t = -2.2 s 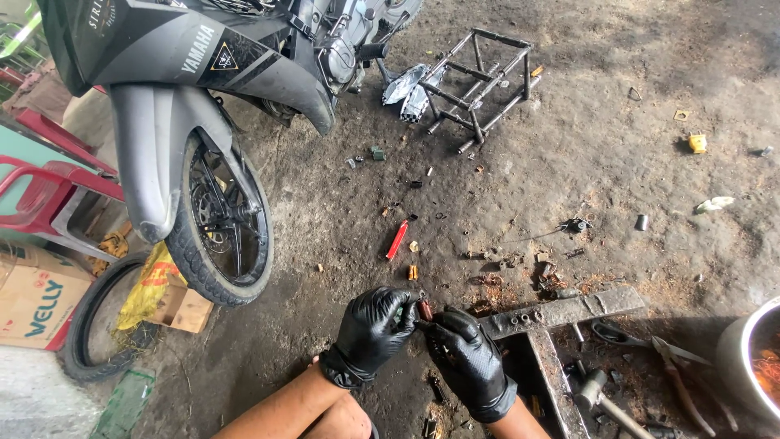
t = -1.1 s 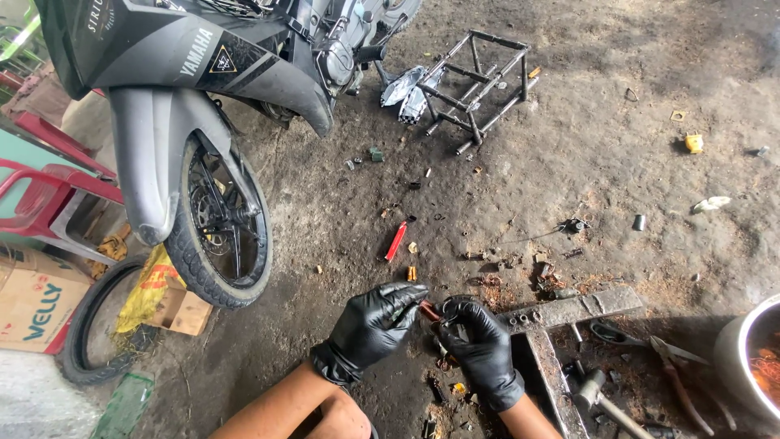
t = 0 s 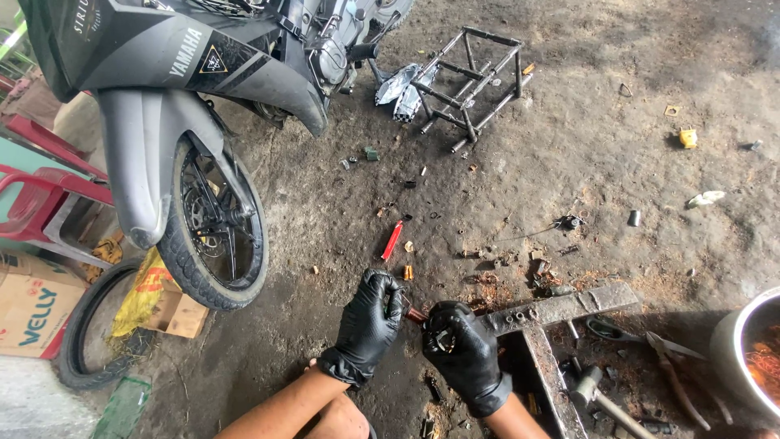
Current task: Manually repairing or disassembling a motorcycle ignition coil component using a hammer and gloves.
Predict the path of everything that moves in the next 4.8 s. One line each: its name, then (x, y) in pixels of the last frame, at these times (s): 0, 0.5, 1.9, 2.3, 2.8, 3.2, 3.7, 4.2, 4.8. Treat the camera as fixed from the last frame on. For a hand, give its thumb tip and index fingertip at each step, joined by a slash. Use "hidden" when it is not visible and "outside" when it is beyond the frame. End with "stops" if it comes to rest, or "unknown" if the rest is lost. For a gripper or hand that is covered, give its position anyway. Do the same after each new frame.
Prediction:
small copper-wound ignition coil: (414, 315) (450, 297) (443, 296) (438, 311) (436, 311) (435, 322) (427, 330) (436, 311) (428, 305)
left hand: (396, 292)/(394, 286) (391, 282)/(404, 283) (405, 322)/(413, 307) (389, 287)/(394, 288) (367, 265)/(369, 254) (404, 320)/(418, 306) (413, 317)/(416, 310) (378, 343)/(391, 334) (422, 321)/(422, 295)
right hand: (427, 328)/(436, 314) (460, 309)/(466, 301) (451, 312)/(457, 296) (445, 320)/(449, 308) (450, 319)/(453, 313) (449, 323)/(446, 312) (440, 337)/(443, 327) (451, 322)/(449, 306) (447, 315)/(436, 308)

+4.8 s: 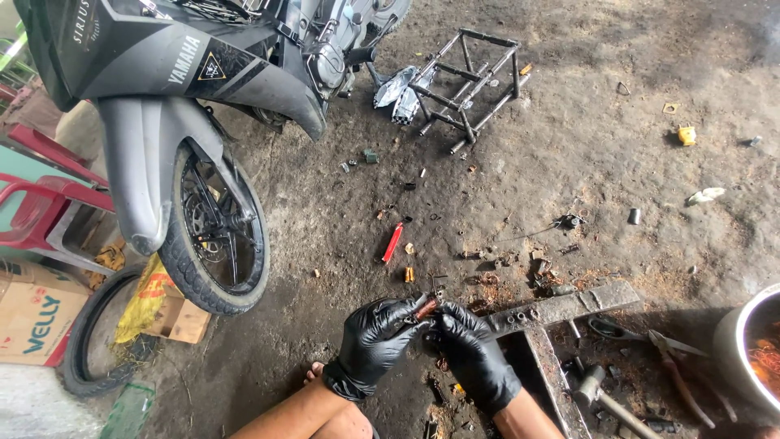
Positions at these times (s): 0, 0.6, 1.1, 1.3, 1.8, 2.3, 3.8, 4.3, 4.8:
small copper-wound ignition coil: (427, 307) (435, 314) (428, 315) (427, 317) (427, 321) (435, 314) (448, 303) (434, 323) (460, 297)
left hand: (421, 324)/(421, 298) (423, 310)/(422, 302) (414, 317)/(412, 310) (417, 324)/(412, 314) (417, 320)/(413, 317) (397, 297)/(399, 299) (419, 313)/(423, 315) (405, 294)/(407, 296) (436, 390)/(452, 383)
right hand: (446, 317)/(435, 310) (442, 319)/(435, 310) (433, 324)/(429, 315) (428, 328)/(428, 315) (425, 329)/(427, 319) (433, 328)/(428, 315) (462, 312)/(458, 307) (451, 316)/(440, 307) (462, 307)/(464, 290)

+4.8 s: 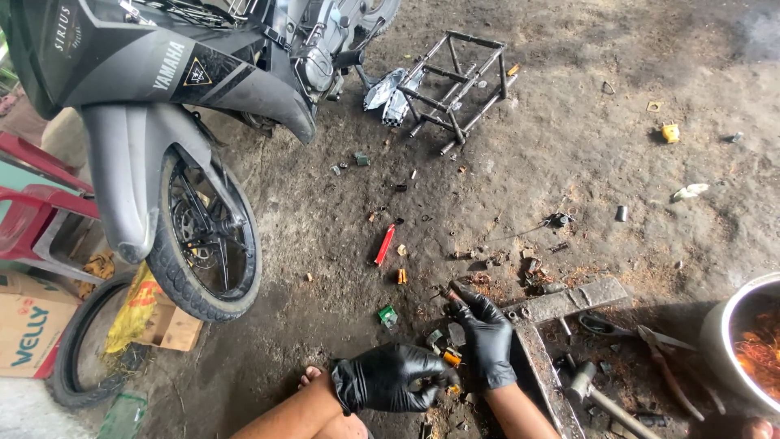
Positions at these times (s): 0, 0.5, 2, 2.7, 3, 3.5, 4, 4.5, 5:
small copper-wound ignition coil: (453, 296) (448, 299) (422, 323) (431, 312) (431, 310) (425, 314) (431, 312) stops
left hand: (431, 389)/(447, 383) (414, 332)/(417, 326) (381, 298)/(382, 275) (409, 312)/(415, 294) (410, 312)/(415, 294) (411, 319)/(413, 300) (408, 307)/(414, 292) (418, 313)/(420, 297) (420, 312)/(427, 301)
right hand: (455, 305)/(457, 289) (448, 307)/(443, 291) (430, 324)/(424, 318) (437, 322)/(432, 303) (434, 326)/(433, 300) (427, 329)/(429, 306) (445, 310)/(426, 310) (450, 305)/(428, 308) (439, 321)/(428, 313)

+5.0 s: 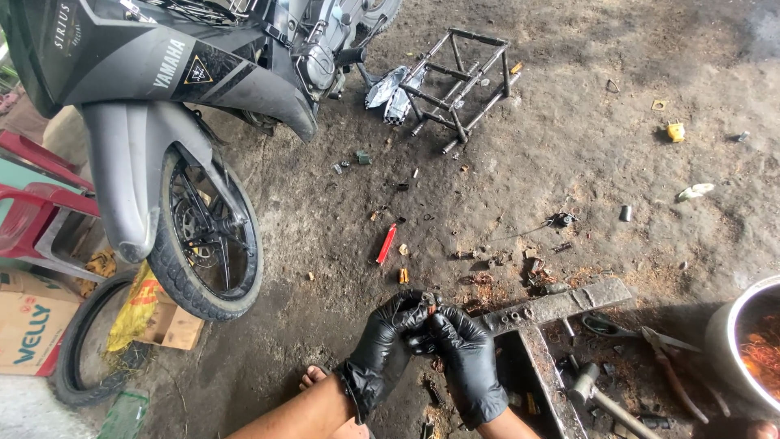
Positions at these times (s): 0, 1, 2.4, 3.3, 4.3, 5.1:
small copper-wound ignition coil: (431, 310) (435, 316) (559, 313) (550, 303) (565, 311) (561, 316)
steel hammer with metal handle: (603, 400) (603, 400) (603, 400) (610, 410) (713, 355) (687, 353)
left hand: (420, 310)/(427, 299) (417, 319)/(427, 292) (565, 314)/(570, 294) (539, 292)/(540, 279) (661, 386)/(655, 388) (559, 290)/(562, 284)
right hand: (439, 320)/(428, 312) (445, 323)/(434, 334) (594, 233)/(583, 227) outside/(623, 429) (715, 400)/(712, 382) (684, 398)/(682, 397)

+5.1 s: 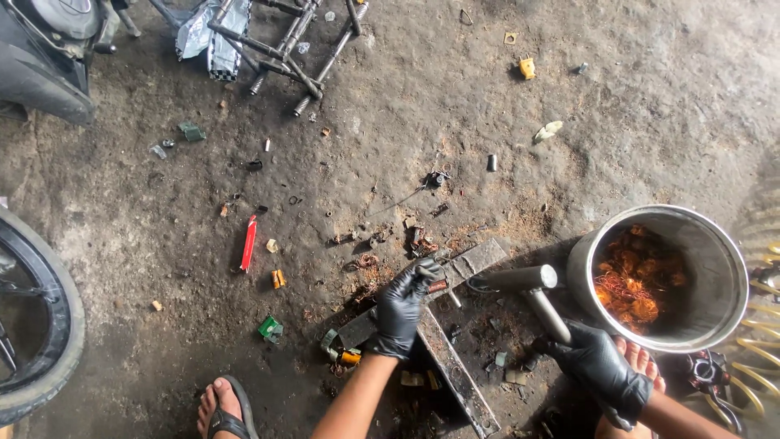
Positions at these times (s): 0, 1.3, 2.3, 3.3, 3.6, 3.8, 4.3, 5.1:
steel hammer with metal handle: (544, 306) (459, 303) (457, 299) (507, 290) (498, 289) (493, 293) (482, 295) (476, 293)
left hand: (429, 276)/(431, 268) (419, 290)/(425, 283) (421, 284)/(428, 283) (434, 281)/(438, 273) (433, 281)/(442, 272) (438, 280)/(440, 270) (436, 284)/(446, 270) (430, 286)/(444, 279)
right hand: (543, 345)/(541, 342) (476, 331)/(484, 325) (477, 324)/(473, 321) (516, 325)/(520, 316) (510, 327)/(512, 309) (507, 331)/(513, 320) (496, 330)/(502, 320) (499, 328)/(500, 326)

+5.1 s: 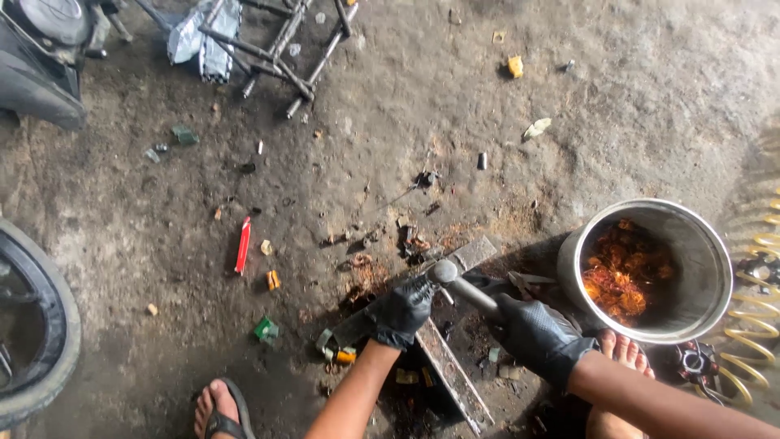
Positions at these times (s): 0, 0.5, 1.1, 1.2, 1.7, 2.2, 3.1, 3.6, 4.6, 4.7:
small copper-wound ignition coil: hidden hidden (431, 283) (431, 284) (433, 281) (471, 293) (460, 278) (446, 300) (465, 304) (463, 304)
steel hammer with metal handle: (469, 290) (477, 287) (505, 351) (505, 356) (506, 360) (522, 366) stops
left hand: (424, 285)/(437, 277) (431, 282)/(440, 275) (419, 274)/(422, 270) (412, 273)/(416, 268) (426, 288)/(421, 271) (459, 298)/(465, 278) (439, 281)/(441, 267) (355, 241)/(363, 234) (453, 302)/(451, 290) (450, 300)/(450, 288)
right hand: (493, 324)/(494, 322) (491, 317)/(493, 301) (540, 367)/(523, 341) (543, 366)/(537, 354) (535, 363)/(526, 346) (480, 301)/(466, 288) (468, 282)/(457, 274) (468, 298)/(447, 294) (473, 302)/(461, 292) (473, 304)/(457, 290)

